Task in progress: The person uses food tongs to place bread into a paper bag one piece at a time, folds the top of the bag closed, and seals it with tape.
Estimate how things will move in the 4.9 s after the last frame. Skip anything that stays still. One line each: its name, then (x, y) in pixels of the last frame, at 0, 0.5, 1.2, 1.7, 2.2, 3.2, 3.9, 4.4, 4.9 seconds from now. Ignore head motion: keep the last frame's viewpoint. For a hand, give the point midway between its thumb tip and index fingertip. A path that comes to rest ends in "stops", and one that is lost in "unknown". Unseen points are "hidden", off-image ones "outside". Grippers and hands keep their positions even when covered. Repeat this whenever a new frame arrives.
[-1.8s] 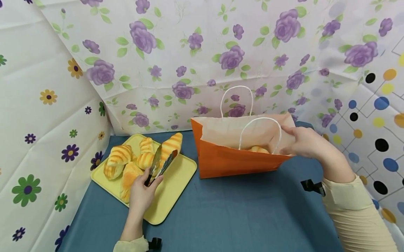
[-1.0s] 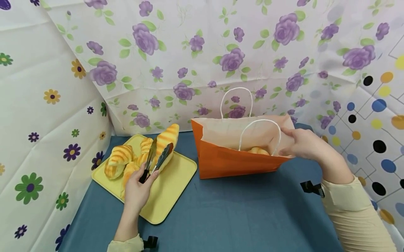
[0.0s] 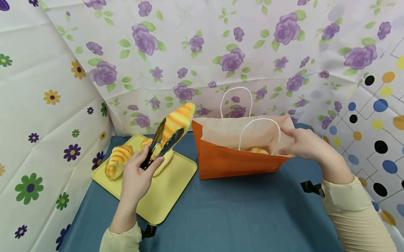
metal food tongs with black handles: (159, 148) (161, 149) (172, 142) (189, 130) (203, 126) (222, 131) (223, 139) (231, 137) (242, 139)
long striped bread roll: (177, 124) (181, 124) (198, 122) (217, 120) (231, 125) (240, 140) (232, 147) (243, 144) (254, 148)
left hand: (156, 151) (159, 152) (170, 145) (184, 134) (201, 128) (220, 135) (216, 141) (225, 140) (233, 143)

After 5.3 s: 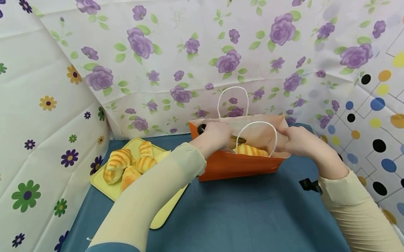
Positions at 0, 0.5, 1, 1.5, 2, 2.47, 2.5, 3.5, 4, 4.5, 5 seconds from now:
metal food tongs with black handles: (234, 142) (232, 139) (227, 123) (182, 147) (133, 182) (121, 191) (121, 191) (128, 181) (131, 176) (133, 174) (131, 172)
left hand: (228, 145) (227, 145) (222, 125) (178, 150) (131, 183) (117, 192) (117, 193) (125, 183) (130, 175) stops

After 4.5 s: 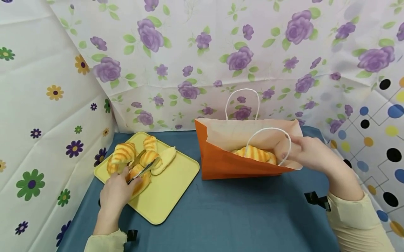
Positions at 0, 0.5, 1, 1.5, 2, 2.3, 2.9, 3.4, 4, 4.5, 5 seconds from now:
metal food tongs with black handles: (137, 169) (135, 167) (136, 160) (143, 157) (149, 156) (152, 149) (180, 133) (200, 134) (210, 131) (221, 135) (225, 140)
small round striped croissant: (150, 158) (148, 155) (150, 144) (159, 141) (166, 141) (172, 133) (209, 120) (231, 132) (229, 139) (231, 143) (228, 147)
left hand: (135, 171) (132, 169) (134, 163) (140, 160) (145, 159) (148, 153) (177, 137) (197, 134) (207, 133) (213, 135) (214, 138)

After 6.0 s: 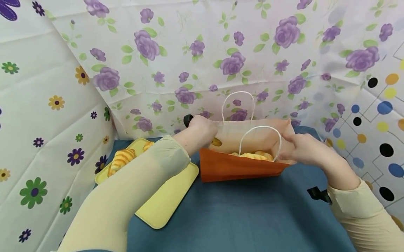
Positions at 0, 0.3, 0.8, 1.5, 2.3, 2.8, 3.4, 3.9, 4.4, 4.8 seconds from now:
metal food tongs with black handles: (213, 141) (212, 139) (211, 138) (209, 136) (206, 135) (200, 136) (144, 161) (128, 183) (117, 197) (122, 200)
left hand: (205, 138) (203, 138) (209, 139) (205, 140) (201, 136) (193, 141) (146, 163) (127, 186) (114, 202) (117, 206)

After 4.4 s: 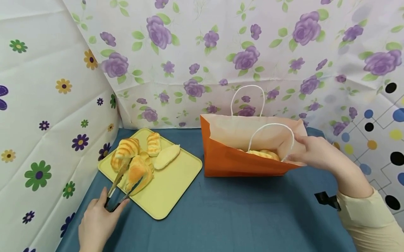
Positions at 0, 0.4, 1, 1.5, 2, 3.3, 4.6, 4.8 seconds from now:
metal food tongs with black handles: (121, 187) (126, 190) (126, 191) (126, 191) (126, 191) (152, 169) (191, 128) (198, 126)
triangular golden pastry: (138, 174) (138, 174) (138, 174) (139, 172) (141, 171) (173, 142) (229, 112) (235, 111)
left hand: (118, 192) (120, 196) (122, 196) (122, 197) (122, 196) (150, 167) (186, 130) (192, 128)

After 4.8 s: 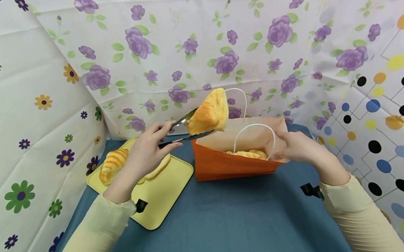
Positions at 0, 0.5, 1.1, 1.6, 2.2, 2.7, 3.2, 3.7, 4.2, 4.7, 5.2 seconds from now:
metal food tongs with black handles: (182, 131) (189, 126) (193, 130) (207, 127) (218, 131) (224, 137) (228, 141) (237, 140) stops
triangular golden pastry: (210, 113) (218, 114) (222, 122) (234, 124) (248, 134) (250, 145) (251, 149) (253, 147) stops
left hand: (176, 133) (184, 129) (188, 132) (200, 130) (214, 132) (219, 138) (226, 141) (229, 142) (229, 144) (229, 146) (231, 141)

